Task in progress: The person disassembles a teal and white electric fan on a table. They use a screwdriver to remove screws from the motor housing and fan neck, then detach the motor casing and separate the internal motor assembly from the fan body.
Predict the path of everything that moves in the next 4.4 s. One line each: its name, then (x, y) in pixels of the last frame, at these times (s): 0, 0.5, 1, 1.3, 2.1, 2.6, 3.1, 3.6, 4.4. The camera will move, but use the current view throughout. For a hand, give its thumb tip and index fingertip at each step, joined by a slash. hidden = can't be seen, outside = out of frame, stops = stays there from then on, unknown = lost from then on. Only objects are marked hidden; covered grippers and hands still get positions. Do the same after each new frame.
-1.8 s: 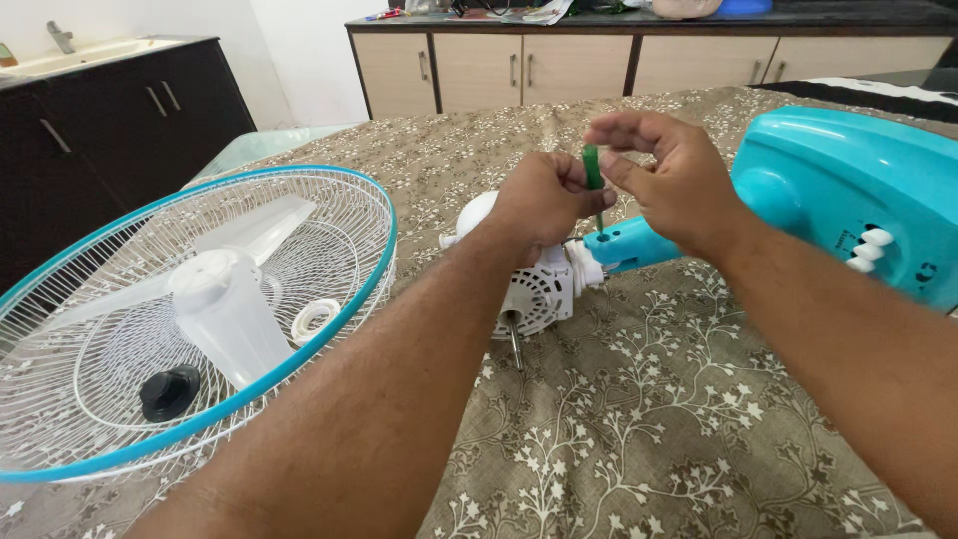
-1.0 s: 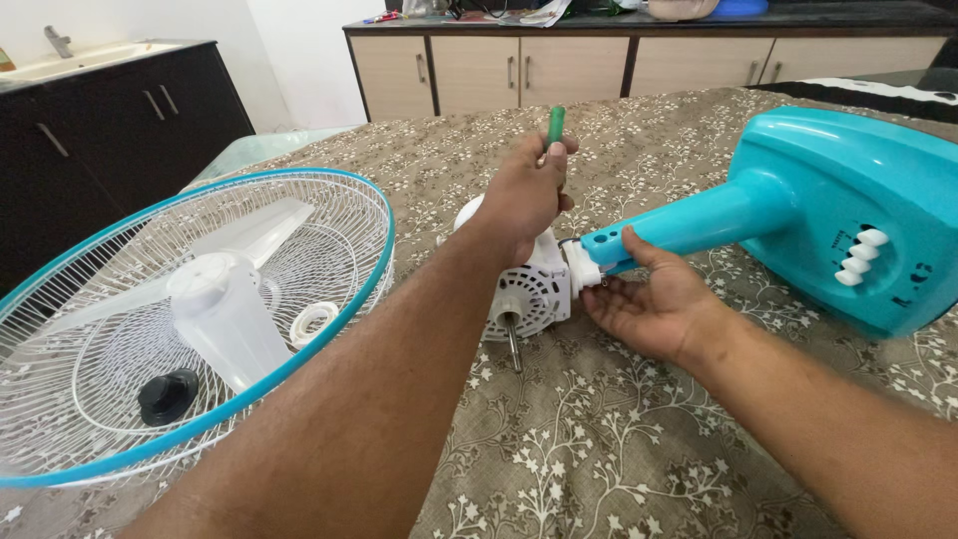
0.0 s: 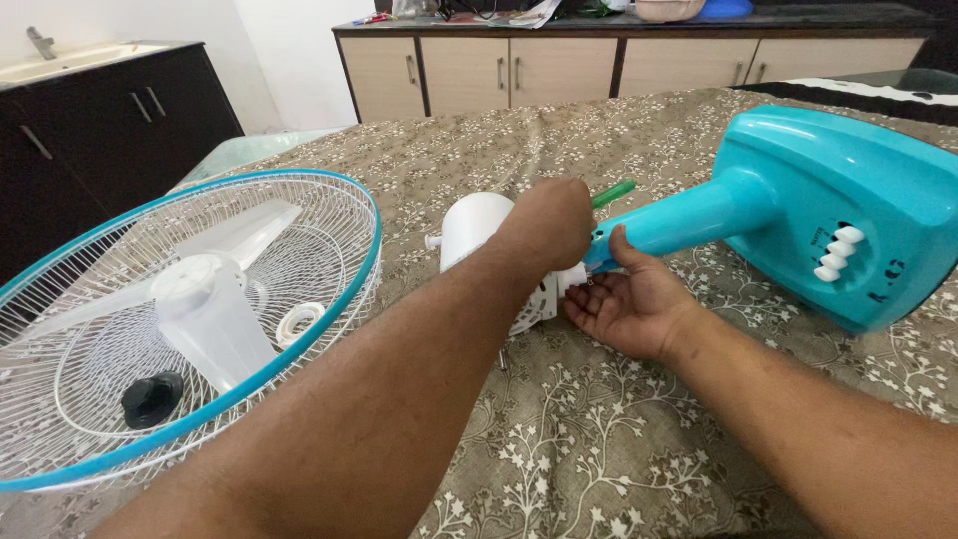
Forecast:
green-handled screwdriver: (606, 196) (475, 169) (390, 362) (337, 414) (352, 393) (396, 387) (431, 390) (338, 411) (323, 400)
teal fan body with white motor: (692, 217) (666, 225) stops
small metal nut: hidden hidden hidden (579, 337) (549, 339) (519, 351) (474, 372) hidden hidden
left hand: (583, 232)/(572, 227) (492, 174)/(478, 172) (413, 359)/(396, 370) (362, 415)/(345, 417) (363, 408)/(359, 394) (430, 374)/(427, 360) (474, 387)/(471, 390) (359, 414)/(351, 398) (319, 469)/(315, 387)
right hand: (617, 228)/(579, 265) (610, 298)/(614, 295) (589, 325)/(585, 316) (582, 349)/(590, 333) (553, 351)/(560, 337) (527, 361)/(528, 335) (494, 377)/(494, 351) (514, 345)/(517, 343) (523, 356)/(528, 352)

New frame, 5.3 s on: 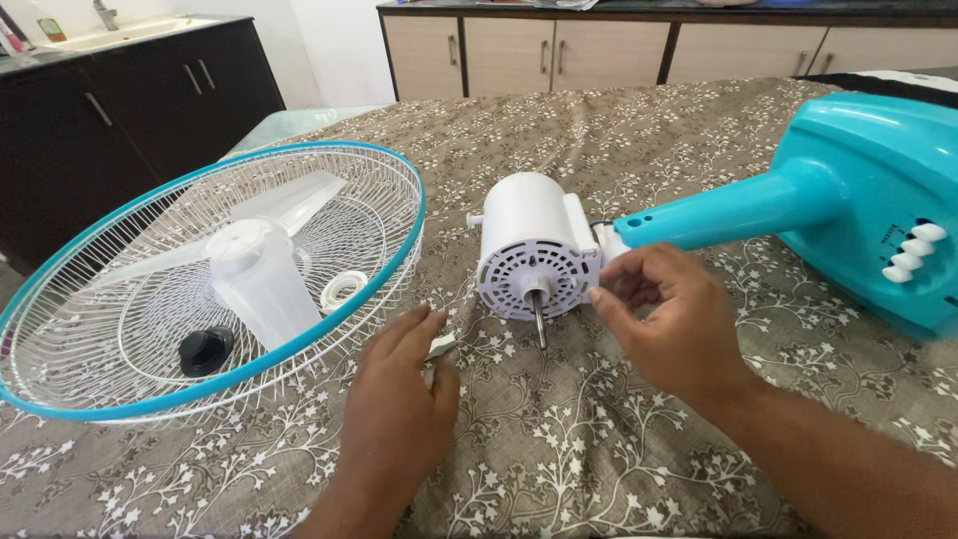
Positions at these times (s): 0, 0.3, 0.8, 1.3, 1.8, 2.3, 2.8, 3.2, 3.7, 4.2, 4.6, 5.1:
white perforated motor cover: (534, 279) (536, 275) (539, 272) (537, 274) (540, 278) (537, 280) (536, 279) (547, 248) (554, 254) (557, 253) (559, 255) (550, 249)
left hand: (449, 362)/(437, 311) (512, 291)/(473, 226) (539, 287)/(510, 237) (539, 284)/(517, 241) (530, 292)/(530, 252) (502, 271)/(492, 266) (516, 305)/(513, 285) (552, 290)/(492, 236) (540, 289)/(496, 255) (547, 284)/(507, 276) (543, 283)/(508, 270) (538, 278)/(503, 266)
right hand: (593, 293)/(606, 279) (568, 279)/(584, 231) (552, 284)/(545, 235) (549, 279)/(543, 242) (557, 288)/(548, 243) (643, 245)/(627, 274) (614, 241)/(568, 285) (581, 263)/(567, 265) (585, 256)/(572, 268) (587, 257)/(571, 269) (588, 254)/(567, 266) (582, 251)/(562, 258)

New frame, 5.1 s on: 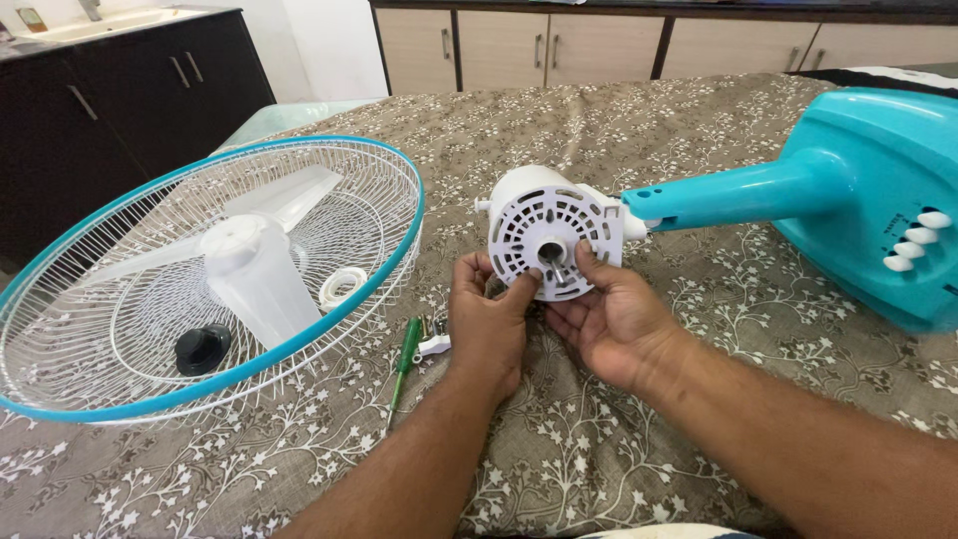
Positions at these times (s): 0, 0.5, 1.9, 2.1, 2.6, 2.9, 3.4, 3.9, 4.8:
white perforated motor cover: (549, 244) (555, 244) (549, 237) (552, 236) (552, 232) (548, 229) (545, 240) (546, 223) (558, 245)
left hand: (537, 273)/(501, 261) (540, 271)/(502, 263) (534, 267)/(500, 272) (540, 266)/(504, 273) (539, 263)/(505, 266) (526, 274)/(493, 200) (531, 241)/(506, 215) (521, 222)/(501, 192) (539, 235)/(510, 206)
right hand: (582, 246)/(561, 253) (581, 248)/(560, 260) (554, 246)/(554, 269) (562, 246)/(553, 266) (554, 247)/(560, 257) (549, 247)/(563, 257) (543, 265)/(551, 273) (542, 235)/(527, 269) (549, 264)/(596, 195)

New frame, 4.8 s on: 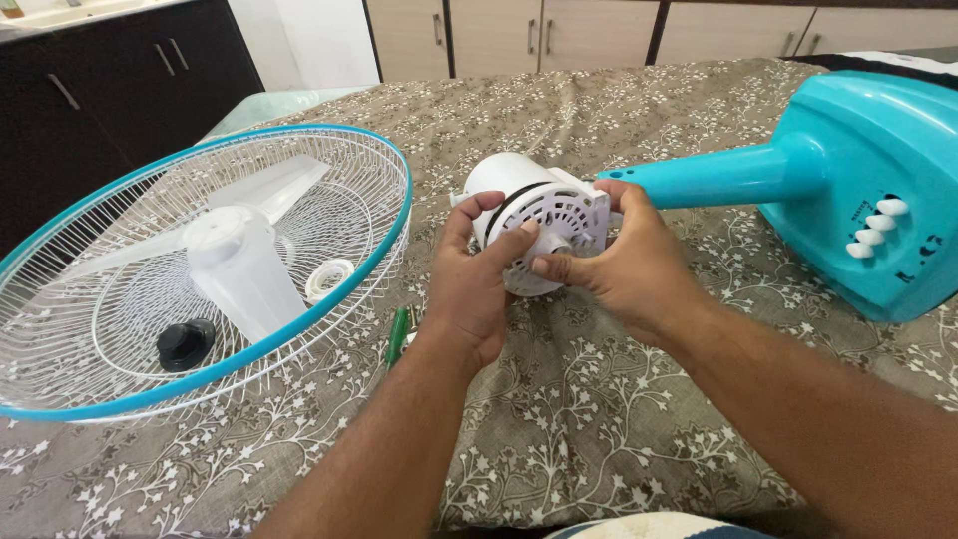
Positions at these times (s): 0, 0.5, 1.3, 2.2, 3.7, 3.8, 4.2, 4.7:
teal fan body with white motor: (704, 180) (707, 182) (704, 192) (712, 194) (732, 196) (727, 197) (730, 198) (721, 203)
white perforated motor cover: (548, 237) (552, 261) (562, 291) (569, 291) hidden hidden outside outside
left hand: (528, 227)/(500, 198) (514, 238)/(504, 222) (512, 256)/(473, 236) (508, 231)/(470, 228) (560, 310)/(525, 298) (564, 317)/(528, 302) (568, 322)/(536, 306) (560, 321)/(536, 313)
right hand: (538, 256)/(587, 186) (605, 212)/(594, 212) (604, 242)/(614, 227) (626, 250)/(592, 272) unknown

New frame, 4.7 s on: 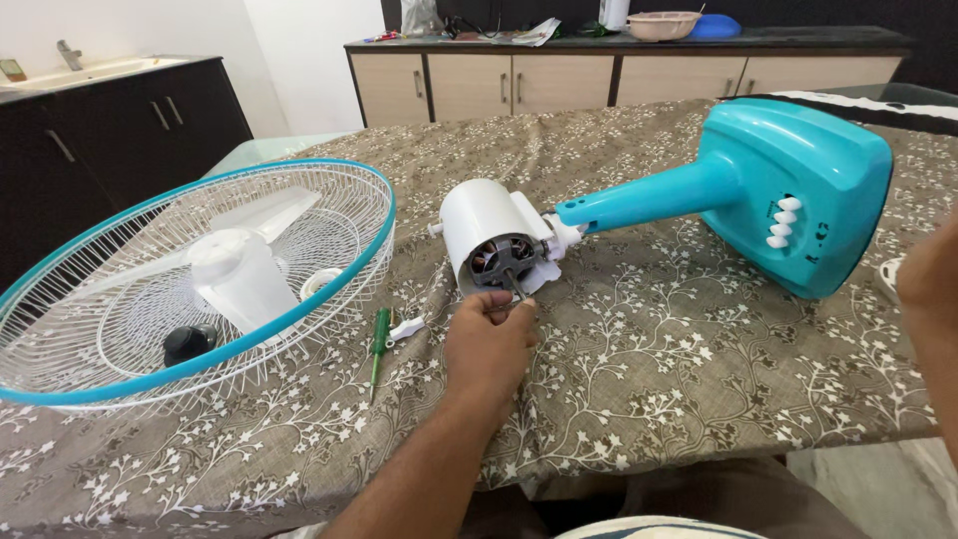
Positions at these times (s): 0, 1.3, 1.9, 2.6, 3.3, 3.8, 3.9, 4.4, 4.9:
teal fan body with white motor: (653, 196) (645, 202) (643, 197) (646, 193) (649, 191) (641, 195) (636, 193) (615, 181) (609, 179)
left hand: (530, 303)/(511, 300) (472, 268)/(461, 246) (482, 263)/(457, 242) (489, 259)/(472, 265) (458, 260)/(443, 255) (462, 246)/(466, 267) (464, 257)/(482, 276) (511, 268)/(533, 281) (516, 275)/(537, 288)
right hand: (934, 177)/(931, 201) (697, 174)/(688, 188) (534, 285)/(530, 317) (565, 269)/(576, 297) (556, 279)/(557, 307) (574, 270)/(571, 293) (578, 277)/(580, 301) (619, 251)/(613, 240) (543, 297)/(498, 223)

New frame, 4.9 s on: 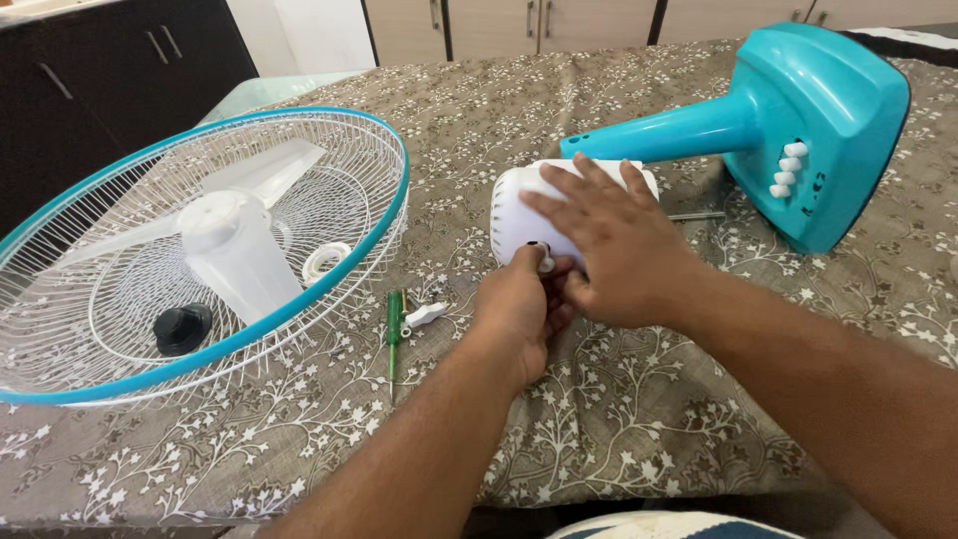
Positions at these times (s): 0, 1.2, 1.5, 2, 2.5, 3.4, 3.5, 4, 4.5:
left hand: (540, 248)/(564, 264) (552, 272)/(519, 245) (530, 271)/(491, 184) (508, 239)/(500, 182) (532, 265)/(473, 203) (528, 269)/(481, 214) (526, 271)/(480, 216) (521, 191)/(487, 151) (516, 207)/(493, 185)
right hand: (571, 275)/(522, 187) (569, 261)/(526, 170) (545, 233)/(553, 254) (548, 242)/(527, 256) (548, 244)/(527, 253) (546, 229)/(530, 254) (545, 240)/(519, 252) (551, 224)/(530, 240) (544, 228)/(522, 251)

